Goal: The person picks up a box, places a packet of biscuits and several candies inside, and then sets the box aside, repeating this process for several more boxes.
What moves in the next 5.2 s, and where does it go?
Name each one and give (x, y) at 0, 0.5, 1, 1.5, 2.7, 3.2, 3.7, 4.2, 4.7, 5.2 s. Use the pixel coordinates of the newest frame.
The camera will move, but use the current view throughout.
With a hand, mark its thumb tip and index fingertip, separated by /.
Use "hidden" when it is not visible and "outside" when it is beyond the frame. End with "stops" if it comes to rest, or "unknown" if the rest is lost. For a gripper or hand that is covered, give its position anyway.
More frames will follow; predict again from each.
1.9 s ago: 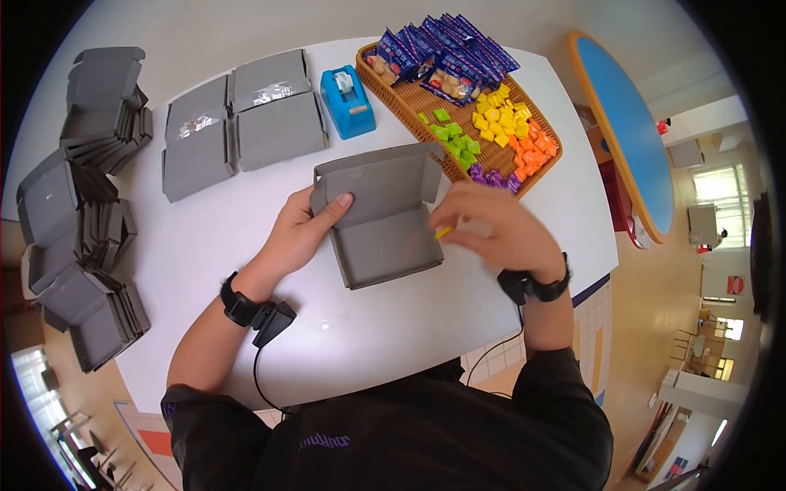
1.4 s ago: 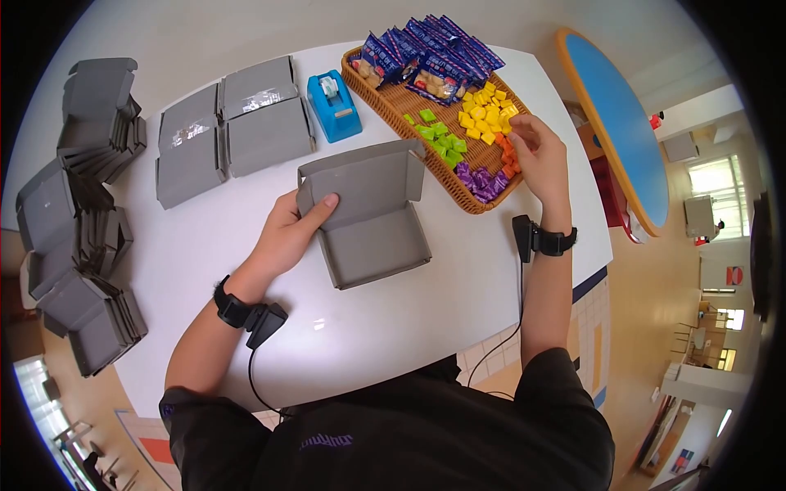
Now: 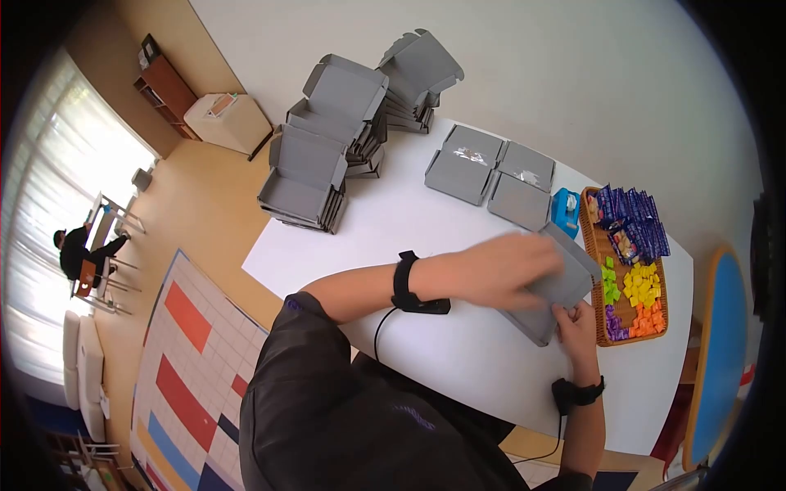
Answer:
gray cardboard box: (553, 290) (483, 268) (272, 177) (292, 177) (300, 173) stops
gray cardboard box: (519, 203) (519, 203) (519, 203) (519, 203) (519, 203) (517, 213) (523, 271) (518, 298) (526, 300) (527, 286)
left hand: (531, 304)/(551, 268) (436, 308)/(465, 303) (260, 219)/(283, 201) (275, 212)/(292, 196) (468, 255)/(489, 225) (511, 250)/(537, 210) (518, 298)/(540, 268) (513, 314)/(535, 291) (537, 262)/(548, 246) (528, 231)/(535, 243)
right hand: (553, 308)/(553, 304) (526, 337)/(522, 318) (522, 357)/(517, 330) (522, 356)/(517, 331) (522, 352)/(519, 333) (548, 311)/(550, 311) (557, 301)/(560, 295) (550, 315)/(555, 296) (550, 322)/(558, 302) (556, 321)/(560, 312)

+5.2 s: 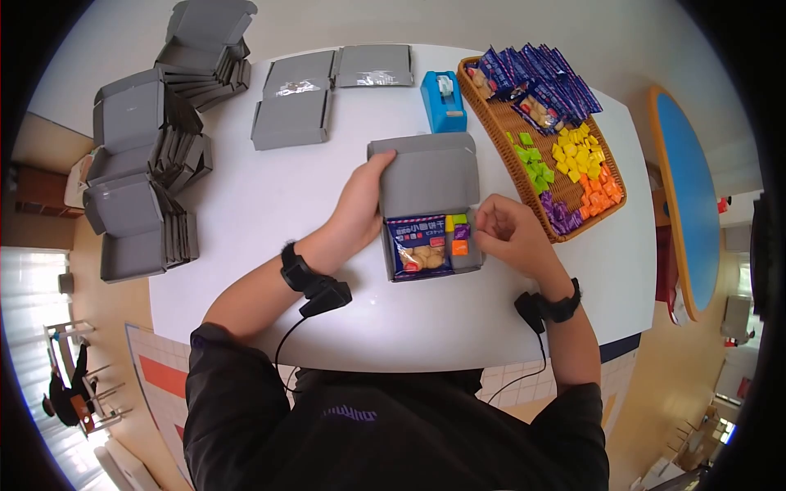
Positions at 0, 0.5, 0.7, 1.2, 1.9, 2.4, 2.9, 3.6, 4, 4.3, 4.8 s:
gray cardboard box: (426, 210) (442, 218) (443, 222) (448, 221) stops
blue biscuit packet: (419, 247) (419, 247) (438, 255) (465, 239) (540, 108) (532, 111) stops
yellow candy: (450, 223) (450, 223) (450, 223) (450, 223) (450, 223) (450, 223) (456, 235) (519, 195) (594, 158) hidden hidden
purple candy: (462, 232) (462, 232) (462, 232) (462, 232) (462, 232) (462, 232) (462, 232) (462, 232) (462, 232) (471, 236) (481, 227)
left hand: (392, 148)/(411, 156) (430, 186)/(434, 174) (428, 189)/(435, 179) (427, 188)/(437, 178) (428, 186)/(441, 178) stops
right hand: (479, 241)/(481, 230) (469, 261)/(459, 233) (462, 265)/(453, 239) (495, 239)/(491, 220) (548, 116)/(558, 109) (505, 208)/(513, 196) (472, 261)/(472, 248) (525, 212)/(524, 198) (584, 164)/(598, 150) (489, 245)/(493, 227) (484, 240)/(488, 228)

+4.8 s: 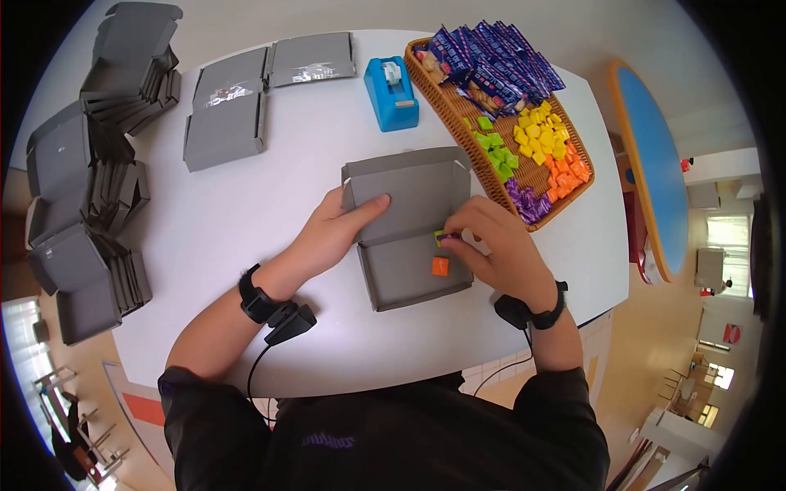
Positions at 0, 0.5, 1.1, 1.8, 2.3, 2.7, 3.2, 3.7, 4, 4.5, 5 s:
purple candy: (447, 238) (533, 189) (532, 194) hidden hidden hidden hidden hidden hidden hidden hidden
orange candy: (440, 266) (440, 266) (440, 266) (436, 276) (448, 275) (591, 159) (580, 166) hidden hidden hidden hidden
green candy: (438, 237) (438, 237) (438, 237) (438, 237) (438, 237) (438, 237) (438, 237) (444, 239) (447, 251) (518, 163) (504, 172)
right hand: (450, 244)/(454, 232) (534, 192)/(534, 183) (534, 188)/(539, 180) (449, 280)/(441, 271) (462, 275)/(456, 265) (593, 163)/(597, 153) (592, 159)/(594, 154) (454, 261)/(450, 237) (454, 262)/(455, 251) (525, 166)/(524, 164) (510, 177)/(513, 170)

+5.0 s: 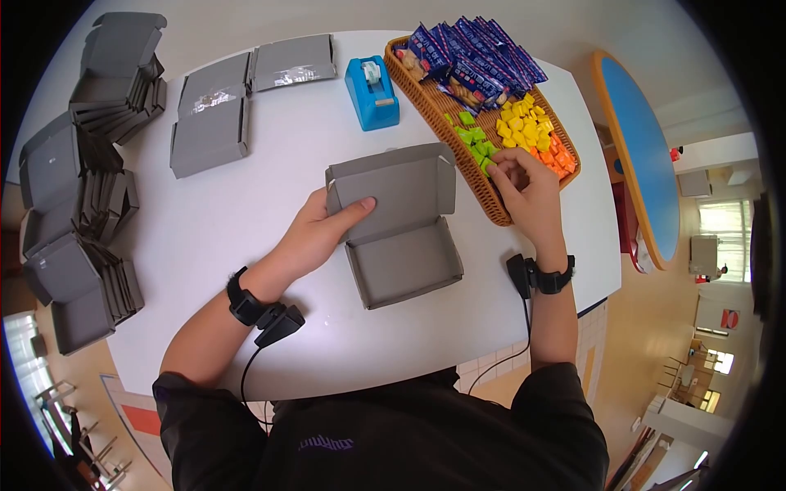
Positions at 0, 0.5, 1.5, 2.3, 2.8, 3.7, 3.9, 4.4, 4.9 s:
gray cardboard box: (395, 227) (395, 227) (398, 227) (387, 213) (387, 218) (382, 224) (386, 223) (382, 231) (165, 304)
left hand: (369, 198)/(381, 184) (369, 197)/(380, 185) (362, 204)/(379, 189) (344, 173)/(362, 165) (341, 167)/(363, 167) (362, 198)/(381, 180) (359, 191)/(375, 169) (375, 324)/(391, 308) (203, 373)/(211, 354)
right hand: (493, 170)/(496, 163) (498, 171)/(489, 151) (438, 278)/(441, 266) (431, 240)/(452, 178) (428, 260)/(419, 211) (426, 233)/(421, 206) (431, 222)/(429, 208) (425, 230)/(424, 220) (412, 294)/(396, 270)

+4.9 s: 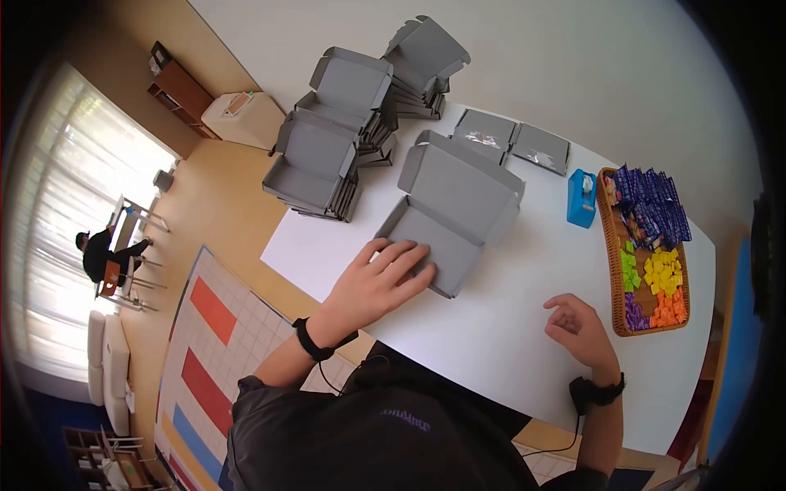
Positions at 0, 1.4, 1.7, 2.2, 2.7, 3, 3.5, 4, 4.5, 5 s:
gray cardboard box: (447, 215) (300, 235) (300, 235) (300, 235) (300, 237) (335, 277) (420, 200) (399, 177) (402, 187) (402, 187)
gray cardboard box: (476, 149) (476, 149) (476, 149) (476, 149) (476, 149) (476, 149) (476, 149) (476, 149) (474, 162) (544, 277)
left hand: (400, 277)/(428, 266) (343, 279)/(351, 265) (412, 270)/(419, 252) (377, 281)/(378, 266) (320, 277)/(312, 279) (381, 317)/(374, 319) (437, 247)/(442, 240) (445, 219)/(447, 188) (507, 216)/(509, 177) (526, 303)/(559, 262)
right hand: (547, 331)/(548, 311) (551, 321)/(550, 309) (554, 318)/(553, 308) (553, 319)/(552, 311) (553, 319)/(552, 310) (552, 318)/(552, 309) (553, 320)/(553, 310) (554, 320)/(554, 311) (553, 322)/(553, 310) (570, 299)/(574, 294)

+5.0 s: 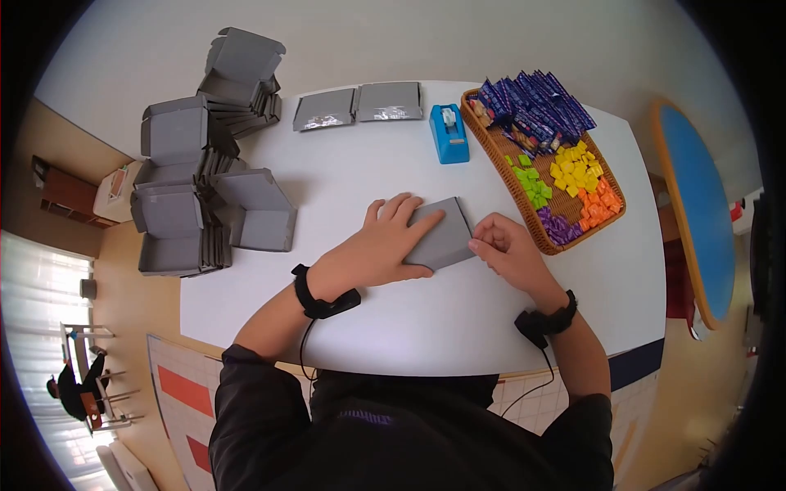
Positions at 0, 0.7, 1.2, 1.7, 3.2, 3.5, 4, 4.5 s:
gray cardboard box: (432, 236) (442, 236) (446, 219) (452, 232) stops
blue biscuit packet: hidden (434, 244) (434, 244) (434, 255) (437, 264) (522, 181) (516, 133) (513, 134)
left hand: (424, 271)/(441, 215) (423, 229)/(435, 197) (420, 183)/(433, 179) (430, 199)/(448, 194) (437, 216)/(451, 212) stops
right hand: (471, 246)/(475, 239) (477, 248)/(479, 229) (476, 262)/(478, 242) (468, 276)/(458, 245) (471, 262)/(471, 253) (562, 180)/(563, 178) (527, 128)/(529, 130) (529, 129)/(532, 130)

